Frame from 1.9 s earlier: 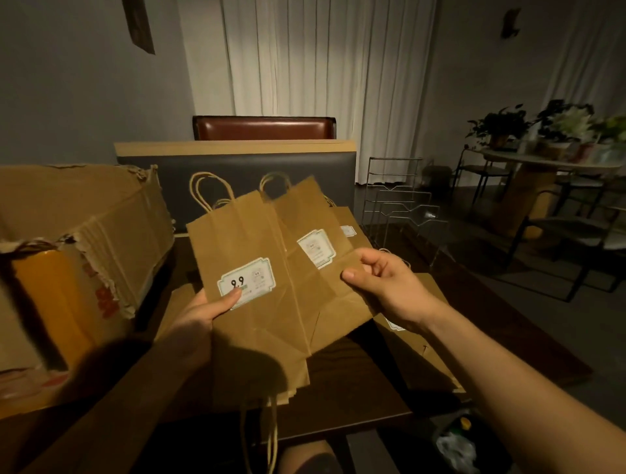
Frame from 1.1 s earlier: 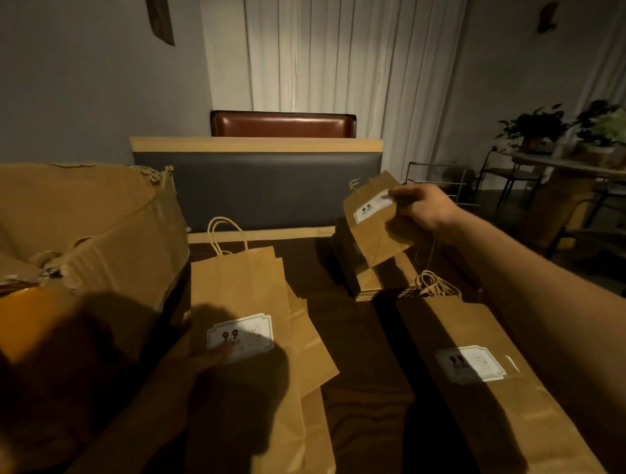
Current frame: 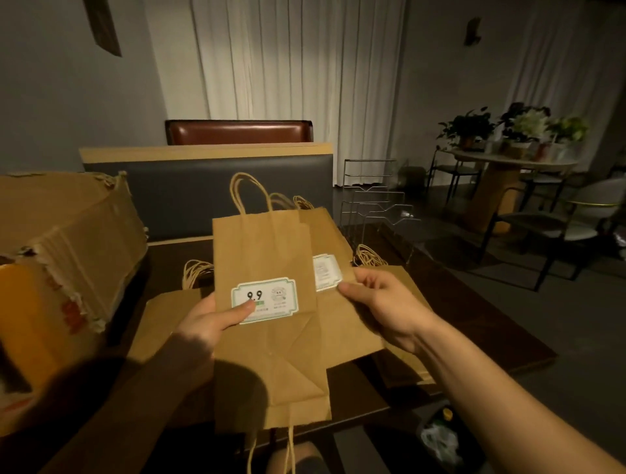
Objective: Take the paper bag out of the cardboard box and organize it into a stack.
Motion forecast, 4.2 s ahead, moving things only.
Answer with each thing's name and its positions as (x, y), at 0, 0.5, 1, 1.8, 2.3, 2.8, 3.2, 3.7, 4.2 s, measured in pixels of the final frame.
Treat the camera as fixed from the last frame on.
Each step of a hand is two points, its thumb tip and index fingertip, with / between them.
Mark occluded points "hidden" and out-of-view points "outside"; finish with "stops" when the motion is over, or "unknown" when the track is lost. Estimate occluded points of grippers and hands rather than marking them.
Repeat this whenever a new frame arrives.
narrow brown paper bag: (337, 288) (391, 319) hidden hidden hidden hidden hidden hidden hidden
narrow brown paper bag: (267, 311) (262, 305) (388, 293) hidden hidden hidden hidden hidden hidden
narrow brown paper bag: (274, 418) (268, 400) (325, 328) (410, 323) hidden hidden hidden hidden hidden
stack of narrow paper bags: (401, 357) (401, 357) (401, 357) (401, 357) (399, 324) (410, 271) (396, 274) (398, 275) (425, 327)
left hand: (253, 307)/(256, 295) (248, 301)/(247, 292) (313, 283)/(325, 283) (365, 320)/(413, 316) (386, 304)/(376, 301) (387, 271)/(371, 256) (390, 309)/(365, 280) (393, 317)/(371, 287) (414, 339)/(397, 308)
right hand: (335, 287)/(322, 285) (414, 324)/(411, 303) (398, 285)/(395, 273) (444, 264)/(431, 289) (412, 314)/(425, 293) (416, 287)/(418, 268) (396, 306)/(404, 281) (399, 308)/(409, 282) (423, 334)/(459, 330)

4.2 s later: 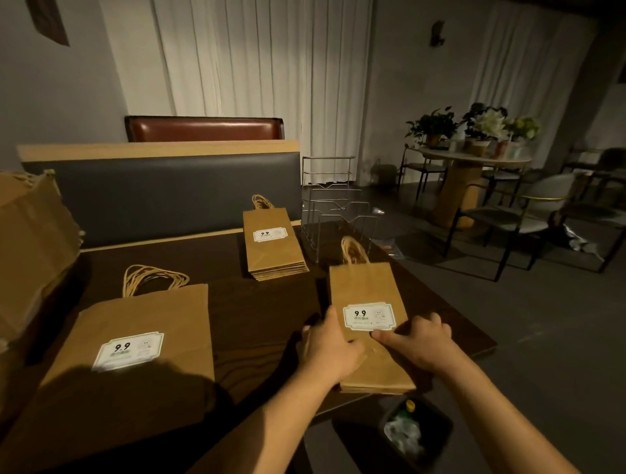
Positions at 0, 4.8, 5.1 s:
left hand: (361, 336)/(347, 306) outside outside
right hand: (371, 331)/(409, 324) outside outside

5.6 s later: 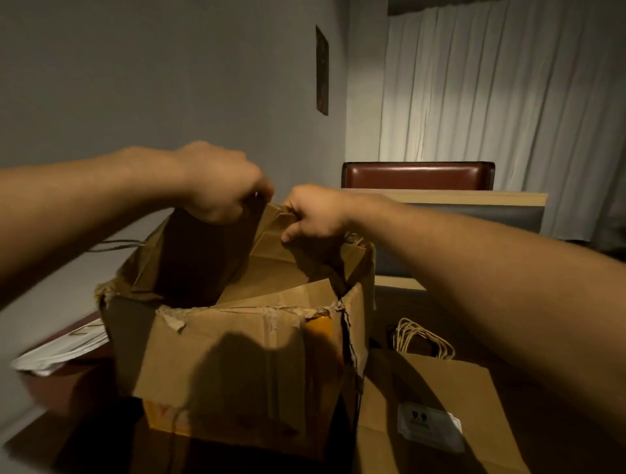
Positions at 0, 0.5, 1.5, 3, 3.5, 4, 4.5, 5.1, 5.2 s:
wide brown paper bag: hidden hidden (619, 318) outside outside outside outside hidden hidden
wide brown paper bag: hidden hidden hidden (601, 398) outside hidden (579, 438) (567, 458) (539, 466)
wide brown paper bag: hidden hidden hidden hidden (374, 320) (415, 341) (364, 345) (389, 274) (382, 259)
left hand: (241, 209)/(263, 202) (315, 206)/(303, 131) (458, 286)/(450, 268) (406, 269)/(403, 257) (384, 279)/(390, 289) (386, 296)/(398, 299) (411, 316)/(413, 311) (370, 233)/(373, 227) (361, 220)/(362, 214)
right hand: (282, 235)/(282, 233) (357, 78)/(367, 74) (590, 296)/(606, 279) (511, 289)/(508, 270) (604, 290)/(594, 333) outside (556, 392)/(536, 380) (588, 410)/(579, 388) (558, 422)/(550, 390)

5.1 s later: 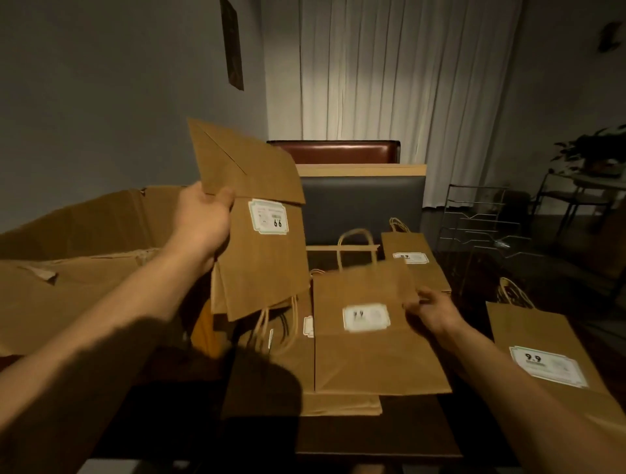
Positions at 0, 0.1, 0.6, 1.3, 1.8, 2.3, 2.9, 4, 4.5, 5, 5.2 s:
stack of wide paper bags: (284, 376) (284, 376) (284, 376) (284, 376) (284, 376) (284, 376) (284, 376) (284, 376) (284, 376) (337, 342) (345, 340)
wide brown paper bag: (372, 327) (358, 338) (332, 364) (332, 364) hidden hidden hidden hidden hidden hidden hidden
wide brown paper bag: (256, 220) (248, 207) (301, 256) (390, 239) (329, 342) (338, 350) (338, 350) (338, 350) (338, 350) hidden hidden
bunch of small paper bags: hidden hidden hidden (264, 253) (243, 238) (322, 232) (404, 265) (415, 260) (423, 262) stops
left hand: (228, 183)/(233, 179) (218, 171)/(222, 168) (267, 227)/(272, 223) (237, 200)/(242, 187) (215, 188)/(216, 174) (265, 240)/(261, 226) (386, 256)/(391, 249) (407, 241)/(394, 231) (356, 275)/(341, 257) (284, 322)/(275, 328) (303, 323)/(298, 301)
right hand: (405, 305)/(402, 293) (388, 317)/(388, 298) (338, 243)/(341, 239) (420, 200)/(407, 205) (276, 324)/(264, 323) (344, 239)/(347, 237) (428, 260)/(420, 242) (435, 250)/(438, 251) (402, 284)/(403, 283) (347, 341)/(362, 325) (357, 337)/(372, 316)

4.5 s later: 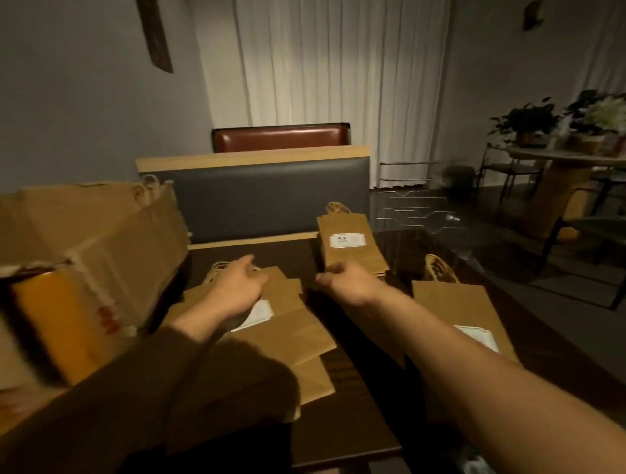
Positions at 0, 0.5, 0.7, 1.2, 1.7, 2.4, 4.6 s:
stack of wide paper bags: (245, 347) (240, 350) (253, 344) (257, 290) (258, 287) (246, 338) (238, 295)
left hand: (267, 270)/(254, 252) (191, 332)/(186, 340) (206, 333)/(205, 307) (211, 319)/(190, 297) (210, 330)/(192, 308) (213, 277)/(193, 229) unknown
right hand: (318, 274)/(323, 273) (263, 344)/(283, 323) (270, 339)/(292, 312) (268, 324)/(287, 291) (268, 317)/(284, 291) (216, 275)/(242, 231) unknown

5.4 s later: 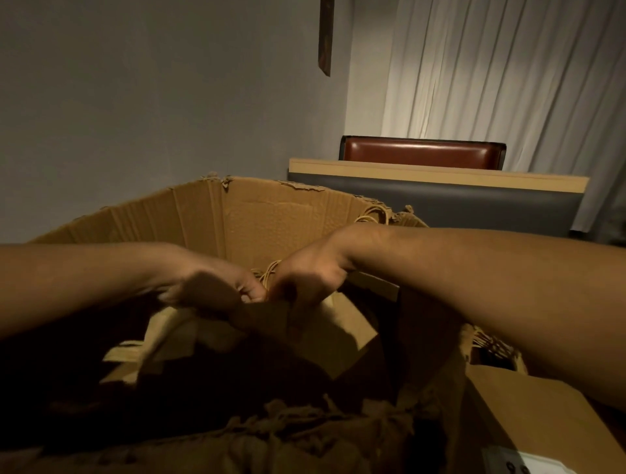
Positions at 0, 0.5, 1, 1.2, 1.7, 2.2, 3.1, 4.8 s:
bunch of narrow paper bags: hidden (302, 319) (288, 98) outside hidden outside outside outside

